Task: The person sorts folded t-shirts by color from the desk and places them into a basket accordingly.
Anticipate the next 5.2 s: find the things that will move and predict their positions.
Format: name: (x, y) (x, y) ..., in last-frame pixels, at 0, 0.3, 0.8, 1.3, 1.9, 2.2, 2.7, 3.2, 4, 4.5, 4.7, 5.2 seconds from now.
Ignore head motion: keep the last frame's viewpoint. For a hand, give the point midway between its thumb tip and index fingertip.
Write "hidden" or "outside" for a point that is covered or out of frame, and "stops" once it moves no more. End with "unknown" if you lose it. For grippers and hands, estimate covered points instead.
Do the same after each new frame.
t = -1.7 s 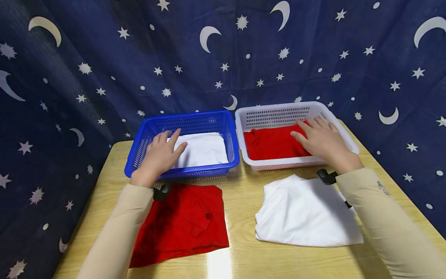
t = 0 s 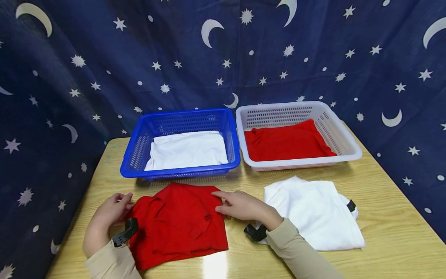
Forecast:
red folded t-shirt: (179, 223) (180, 220) (186, 217) (187, 221) (207, 214) (220, 192) (234, 162) (250, 154) (285, 134) (287, 134) stops
left hand: (131, 199) (144, 198) (165, 194) (168, 196) (179, 188) (179, 182) (194, 154) (219, 143) (255, 129) (264, 130) (266, 131) (270, 142)
right hand: (215, 202) (209, 201) (205, 208) (206, 213) (229, 195) (252, 173) (271, 149) (279, 144) (318, 129) (320, 130) (318, 131) (314, 133)

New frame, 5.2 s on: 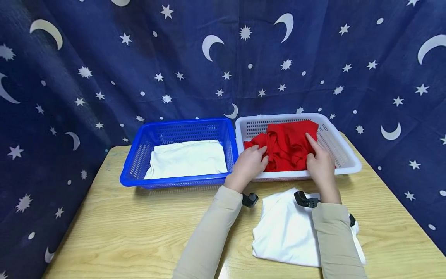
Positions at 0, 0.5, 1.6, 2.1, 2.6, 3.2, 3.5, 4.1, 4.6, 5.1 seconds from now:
red folded t-shirt: (286, 147) (286, 151) (283, 158) stops
white folded t-shirt with black tag: (302, 229) (302, 229) (302, 229) (302, 229) (302, 229) (302, 229) (302, 229) (302, 229) (273, 234) (270, 226)
left hand: (268, 152) (270, 158) (273, 163) (275, 179) (258, 185) (248, 207) (244, 206) (260, 226) (257, 217) (255, 213)
right hand: (313, 143) (314, 144) (316, 147) (329, 167) (350, 197) (350, 205) (353, 207) (345, 207) (324, 201) (309, 202)

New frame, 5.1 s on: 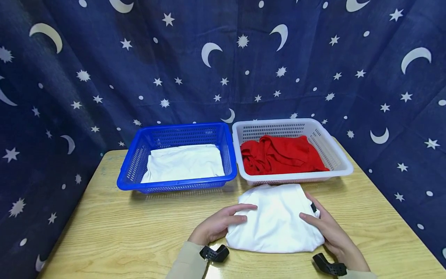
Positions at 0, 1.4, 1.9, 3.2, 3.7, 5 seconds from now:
white folded t-shirt with black tag: (275, 219) (273, 222) (271, 219) (262, 193) (244, 176) (196, 154)
left hand: (253, 215) (254, 216) (251, 211) (233, 180) (214, 165) (163, 160)
right hand: (305, 203) (299, 213) (301, 208) (299, 176) (281, 160) (234, 140)

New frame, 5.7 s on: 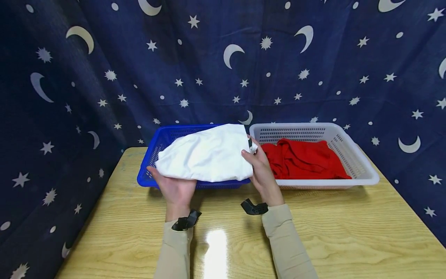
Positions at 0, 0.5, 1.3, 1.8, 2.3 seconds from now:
white folded t-shirt with black tag: (208, 154) (203, 150) (194, 151) (198, 155) hidden
left hand: (163, 154) (168, 142) (164, 142) (174, 148) unknown
right hand: (246, 143) (239, 142) (228, 141) (224, 143) unknown

